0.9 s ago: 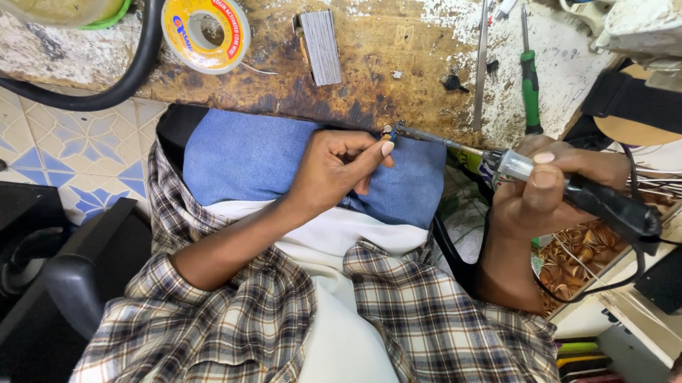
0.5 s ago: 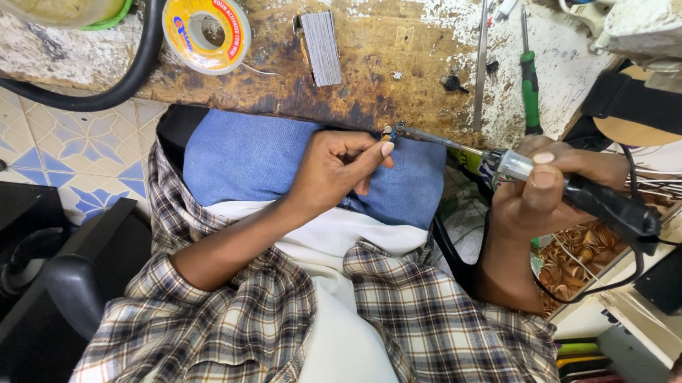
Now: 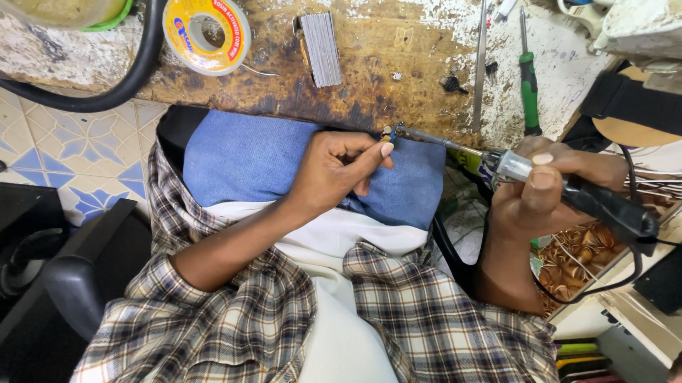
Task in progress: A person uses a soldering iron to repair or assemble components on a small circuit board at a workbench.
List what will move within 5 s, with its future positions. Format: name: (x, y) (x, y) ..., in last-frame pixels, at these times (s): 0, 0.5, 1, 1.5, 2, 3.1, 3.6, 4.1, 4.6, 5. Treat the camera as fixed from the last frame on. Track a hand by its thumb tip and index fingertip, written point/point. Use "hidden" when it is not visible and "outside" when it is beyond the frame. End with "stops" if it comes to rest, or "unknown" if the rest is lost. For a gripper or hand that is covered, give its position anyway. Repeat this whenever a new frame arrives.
soldering iron with black handle: (546, 179) (544, 182) (552, 191) (613, 336) outside hidden hidden hidden hidden hidden
small blue circuit board: (390, 135) (390, 136) (387, 135) (378, 116) stops
left hand: (390, 147)/(390, 171) (390, 148)/(390, 170) (389, 148)/(389, 171) (382, 138)/(386, 158) (378, 127)/(357, 159) (369, 131)/(345, 150) (361, 132)/(345, 157) (315, 163)/(335, 157) (290, 151)/(314, 152) (291, 149)/(313, 150)
right hand: (546, 169)/(563, 167) (544, 172)/(561, 168) (557, 182)/(577, 180) (633, 365)/(641, 329) outside unknown

